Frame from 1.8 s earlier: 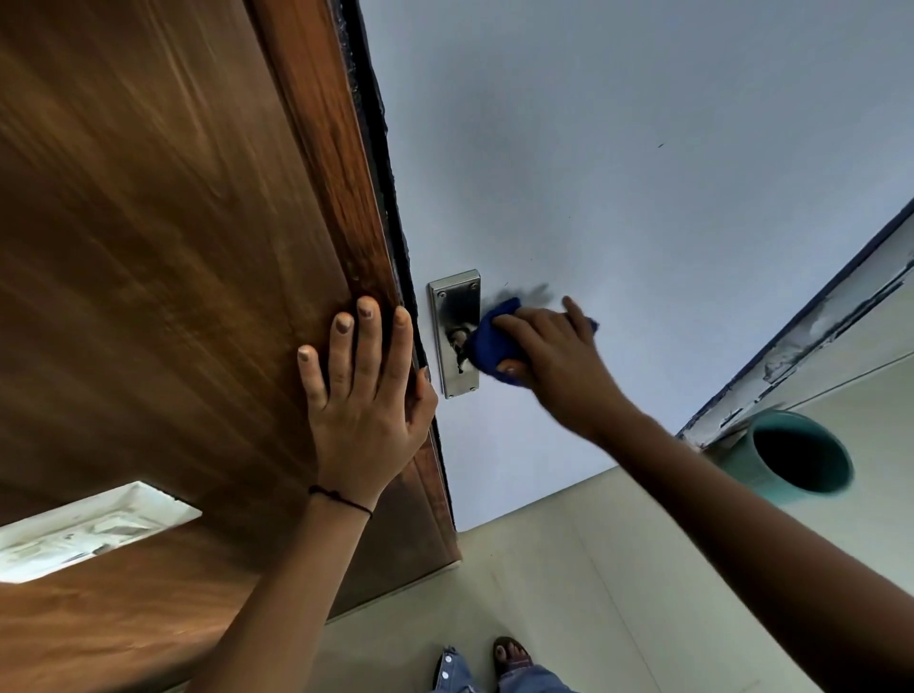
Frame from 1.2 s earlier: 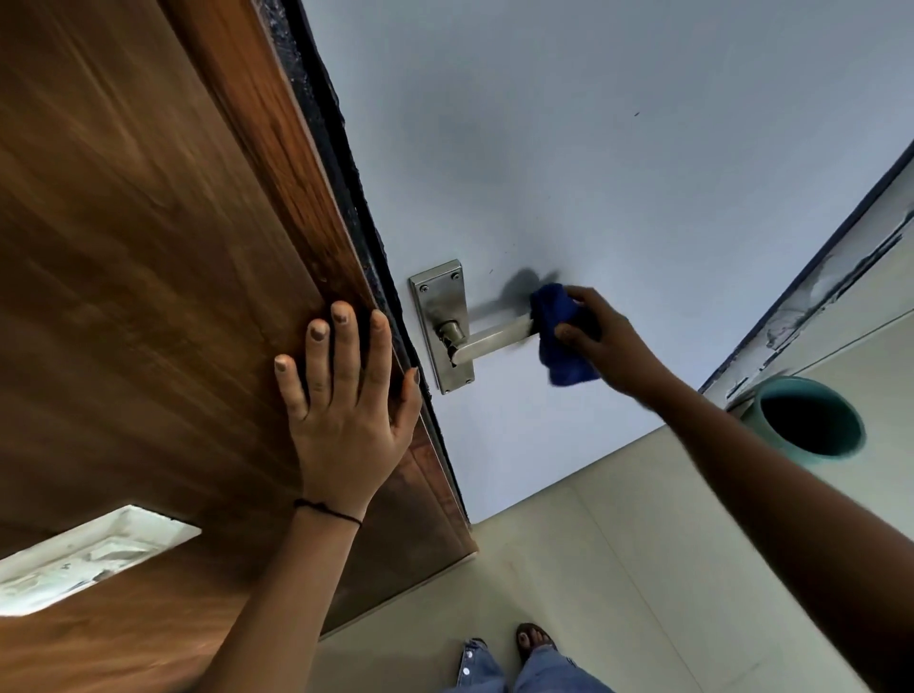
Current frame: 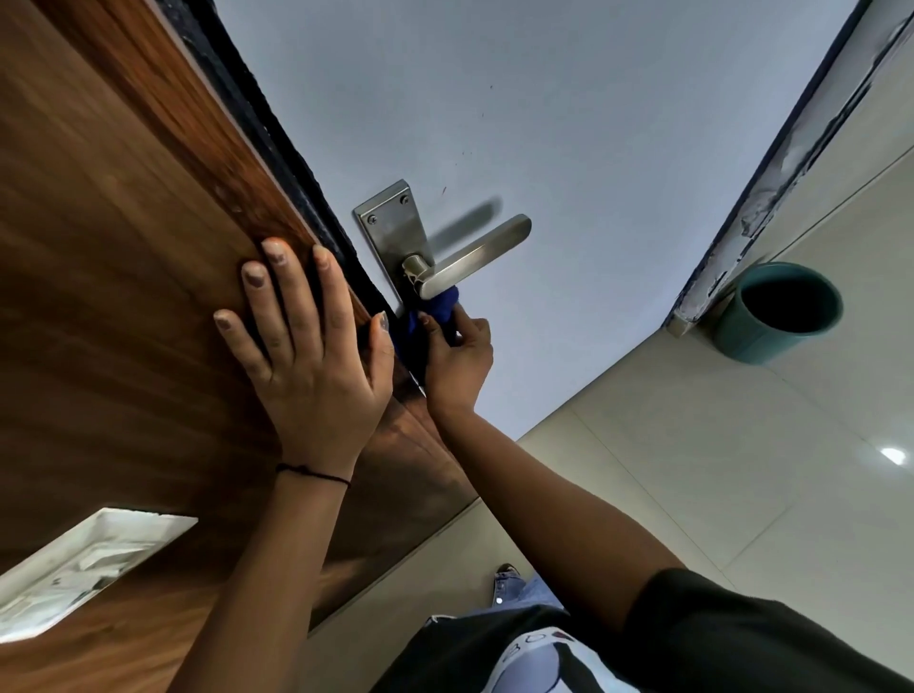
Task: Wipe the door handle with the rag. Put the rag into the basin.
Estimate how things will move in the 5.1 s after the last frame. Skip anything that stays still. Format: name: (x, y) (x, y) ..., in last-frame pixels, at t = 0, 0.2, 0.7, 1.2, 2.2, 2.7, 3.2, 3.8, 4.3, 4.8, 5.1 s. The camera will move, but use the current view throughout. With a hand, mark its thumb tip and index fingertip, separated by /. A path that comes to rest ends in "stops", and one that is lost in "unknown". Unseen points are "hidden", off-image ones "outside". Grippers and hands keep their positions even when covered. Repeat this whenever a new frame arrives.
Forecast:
dark blue rag: (426, 324) (437, 328) (486, 299) (502, 282) (491, 282) (504, 276) (681, 297) outside outside outside (867, 275)
left hand: (370, 309)/(316, 252) (367, 309)/(314, 248) (369, 307)/(302, 243) (370, 308)/(300, 246) (363, 310)/(293, 249) (368, 307)/(306, 246) (646, 269)/(598, 194) outside outside outside (859, 280)/(843, 281)
right hand: (430, 315)/(441, 296) (446, 319)/(456, 302) (489, 295)/(512, 254) (511, 273)/(527, 238) (493, 270)/(506, 231) (530, 259)/(523, 234) (703, 247)/(668, 261) outside outside outside (894, 270)/(885, 273)

